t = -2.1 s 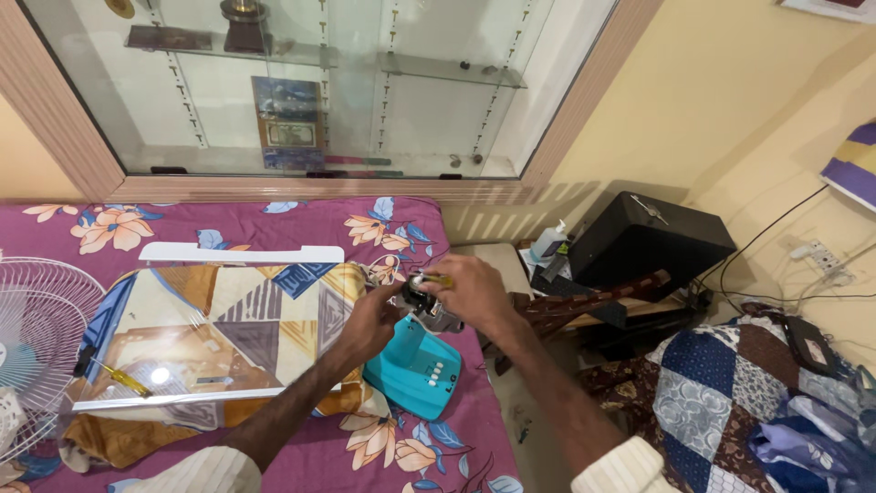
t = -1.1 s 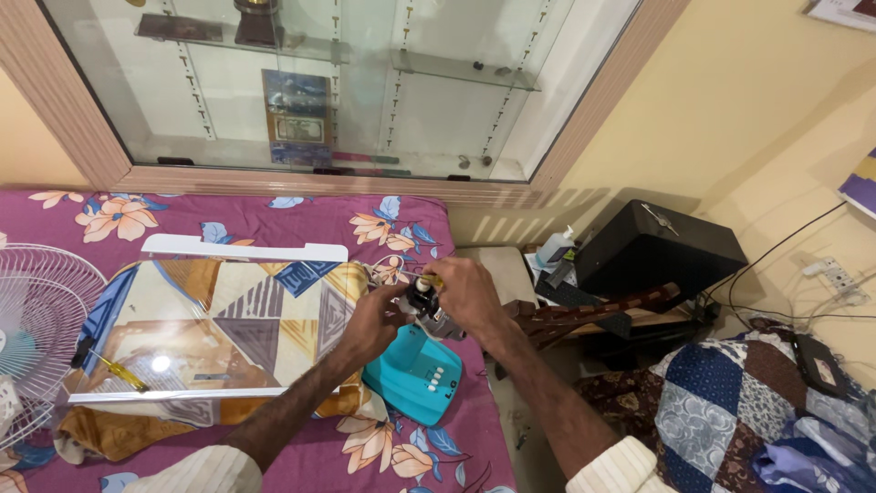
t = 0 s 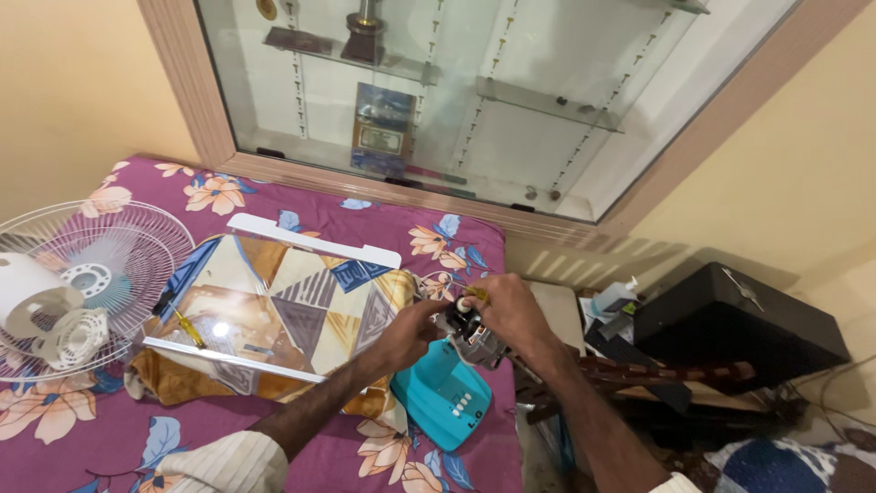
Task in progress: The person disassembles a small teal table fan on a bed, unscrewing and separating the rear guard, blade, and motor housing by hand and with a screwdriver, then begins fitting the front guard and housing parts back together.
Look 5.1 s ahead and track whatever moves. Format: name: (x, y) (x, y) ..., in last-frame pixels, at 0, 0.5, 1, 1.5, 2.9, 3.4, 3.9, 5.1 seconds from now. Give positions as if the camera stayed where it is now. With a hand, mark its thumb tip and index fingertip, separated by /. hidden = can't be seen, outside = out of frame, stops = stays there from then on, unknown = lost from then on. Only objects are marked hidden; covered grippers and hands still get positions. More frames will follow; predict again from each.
yellow-handled screwdriver: (474, 292) (472, 292) (475, 293) (471, 296) (532, 308) (537, 315) (500, 323) (330, 318)
left hand: (433, 338)/(449, 305) (429, 332)/(445, 302) (424, 334)/(445, 304) (429, 333)/(449, 309) (443, 343)/(446, 301) (418, 341)/(425, 296) (404, 342)/(409, 311) (281, 366)/(283, 356)
right hand: (463, 302)/(467, 294) (467, 296)/(467, 289) (469, 299)/(469, 292) (467, 304)/(465, 298) (507, 312)/(513, 291) (493, 315)/(501, 277) (458, 340)/(446, 311) (296, 335)/(303, 324)

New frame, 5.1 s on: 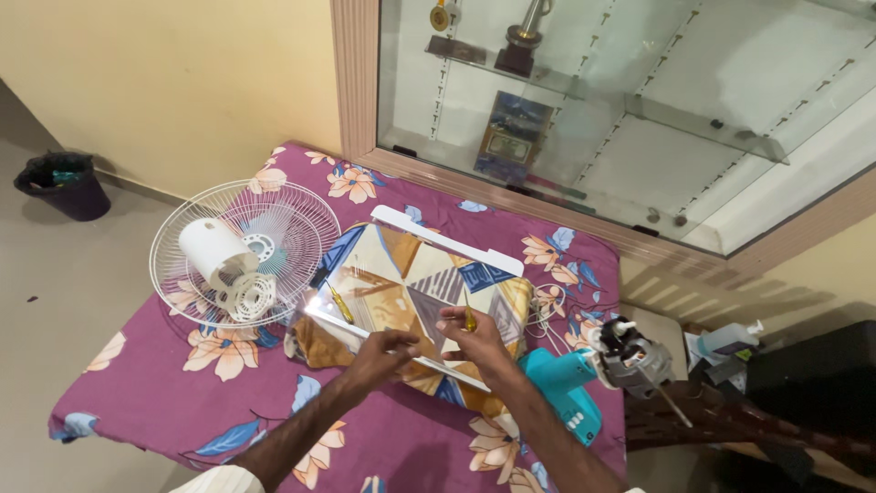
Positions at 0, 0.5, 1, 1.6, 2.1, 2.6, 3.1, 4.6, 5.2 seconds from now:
yellow-handled screwdriver: (469, 315) (449, 319) (448, 329) (440, 317) (440, 318) (447, 324) (497, 326) (669, 314) (649, 316)
small black plastic gearbox cover: (319, 277) (319, 277) (319, 277) (319, 277) (318, 275) (355, 276) (459, 302) (663, 320) (634, 326)
left hand: (416, 351)/(414, 340) (355, 323)/(347, 312) (355, 329)/(356, 320) (314, 292)/(315, 277) (326, 292)/(319, 283) (353, 283)/(353, 280) (456, 315)/(457, 314) (611, 319)/(613, 296) (596, 319)/(599, 305)
right hand: (440, 325)/(442, 315) (422, 324)/(429, 316) (423, 334)/(428, 328) (417, 320)/(421, 317) (418, 322)/(421, 318) (427, 327)/(430, 322) (474, 316)/(471, 303) (639, 322)/(635, 300) (624, 320)/(622, 309)

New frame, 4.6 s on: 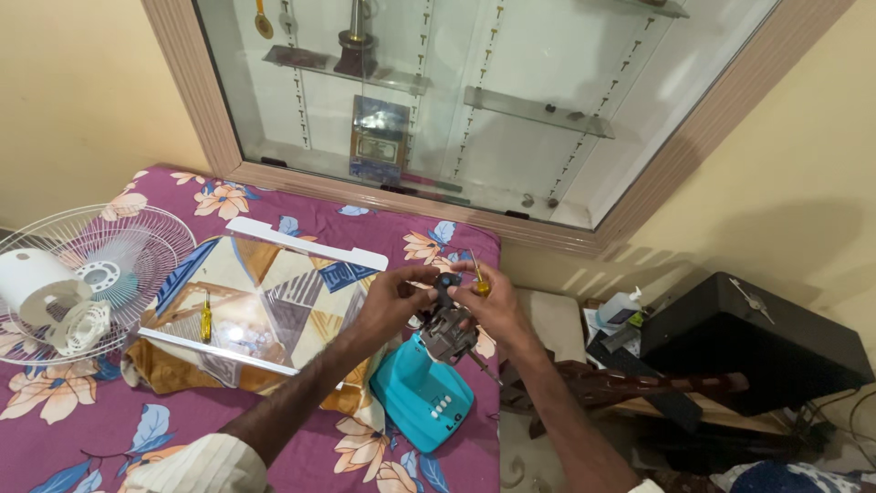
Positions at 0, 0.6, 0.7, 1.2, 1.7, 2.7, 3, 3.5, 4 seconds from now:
small black plastic gearbox cover: (446, 283) (436, 296) (436, 298) (434, 296) (436, 273) (434, 296) (437, 288) (436, 274) (432, 285)
left hand: (432, 294)/(436, 272) (428, 298)/(433, 284) (428, 299)/(432, 284) (430, 292)/(434, 278) (426, 278)/(427, 272) (422, 293)/(424, 285) (430, 299)/(433, 277) (434, 286)/(431, 253) (419, 289)/(439, 274)
right hand: (452, 292)/(452, 273) (449, 294)/(450, 285) (449, 296)/(449, 286) (449, 289)/(447, 280) (448, 282)/(449, 274) (445, 286)/(447, 277) (448, 279)/(443, 271) (448, 282)/(448, 269) (447, 301)/(444, 289)

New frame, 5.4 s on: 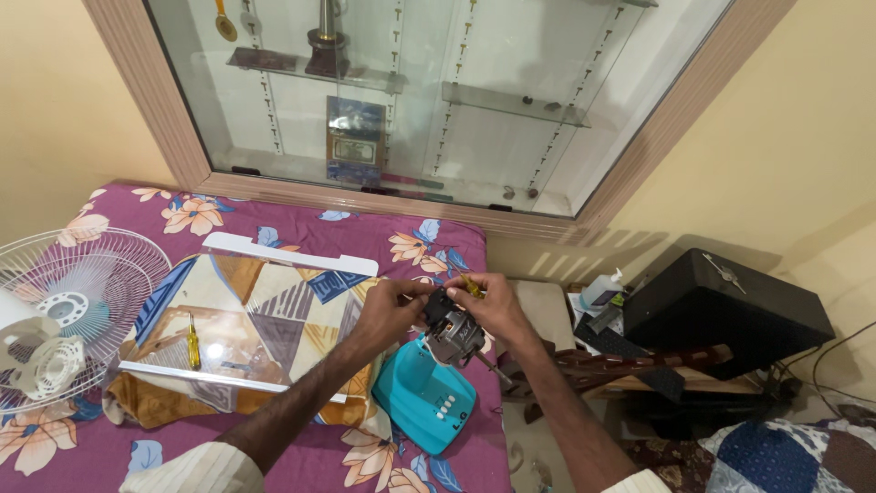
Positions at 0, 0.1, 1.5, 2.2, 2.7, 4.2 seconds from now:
yellow-handled screwdriver: (471, 286) (471, 287) (464, 291) (469, 279) (482, 272) (474, 289)
left hand: (423, 299)/(432, 288) (424, 298)/(431, 287) (428, 308)/(432, 297) (438, 298)/(443, 288) (430, 283)/(443, 270) (429, 312)/(431, 300)

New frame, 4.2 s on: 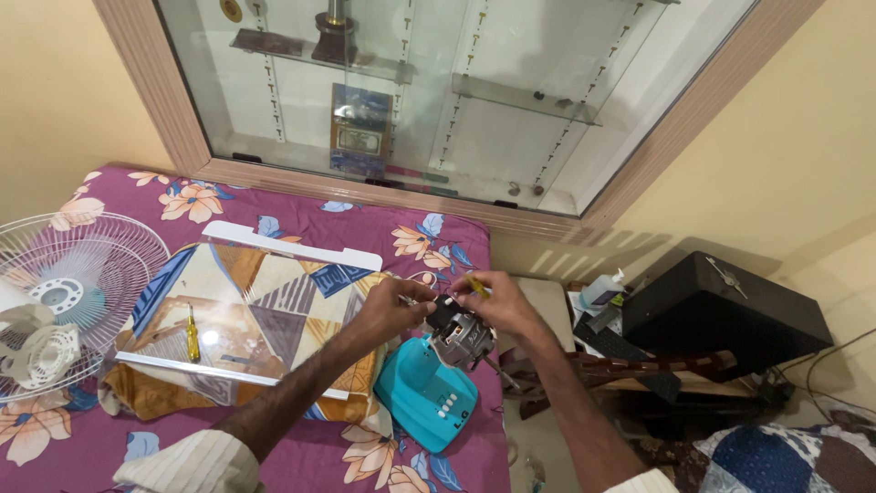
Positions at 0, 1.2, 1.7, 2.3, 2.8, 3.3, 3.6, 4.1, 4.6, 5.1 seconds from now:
yellow-handled screwdriver: (476, 285) (394, 319) (300, 317) (247, 313) (279, 324) (296, 330) (297, 334) (302, 335) (310, 321) (403, 305)
left hand: (430, 307)/(432, 295) (376, 342)/(375, 338) (258, 340)/(258, 328) (175, 352)/(177, 343) (186, 344)/(186, 346) (187, 347)/(191, 340) (186, 349)/(193, 345) (186, 357)/(198, 347) (290, 315)/(298, 300) (376, 292)/(378, 269)
right hand: (458, 300)/(454, 292) (369, 333)/(366, 320) (278, 323)/(282, 324) (229, 322)/(233, 321) (260, 331)/(264, 329) (275, 337)/(280, 334) (276, 342)/(281, 338) (281, 341)/(285, 338) (274, 323)/(283, 306) (380, 297)/(383, 285)

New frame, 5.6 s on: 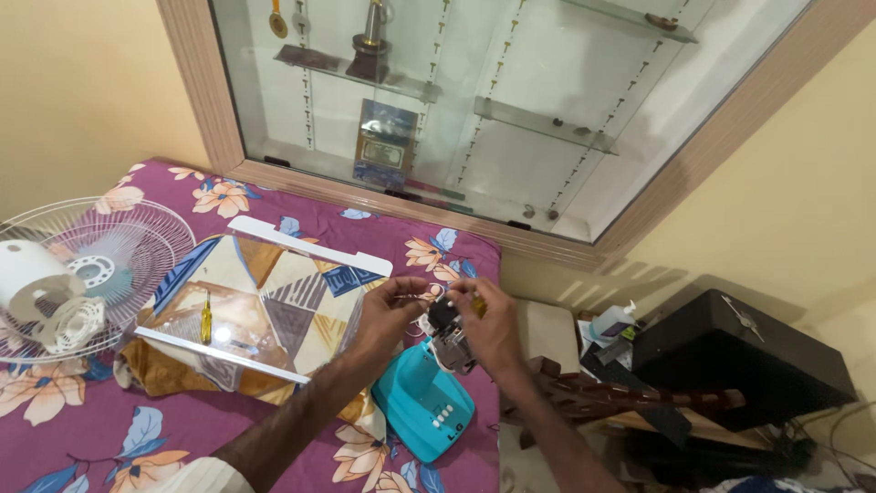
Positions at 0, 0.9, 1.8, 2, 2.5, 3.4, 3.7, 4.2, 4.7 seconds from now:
yellow-handled screwdriver: (476, 301) (484, 302) (486, 302) (489, 302) (487, 295) (502, 296) (505, 299) (499, 293) (480, 296)
left hand: (425, 303)/(425, 286) (444, 320)/(450, 300) (443, 320)/(451, 298) (444, 317)/(450, 298) (441, 315)/(448, 293) (444, 316)/(455, 293) stops
right hand: (451, 293)/(454, 288) (468, 314)/(464, 307) (467, 316)/(464, 309) (468, 313)/(467, 305) (464, 304)/(466, 309) (496, 311)/(491, 281) (496, 308)/(496, 297) (491, 302)/(489, 291) (477, 305)/(494, 292)

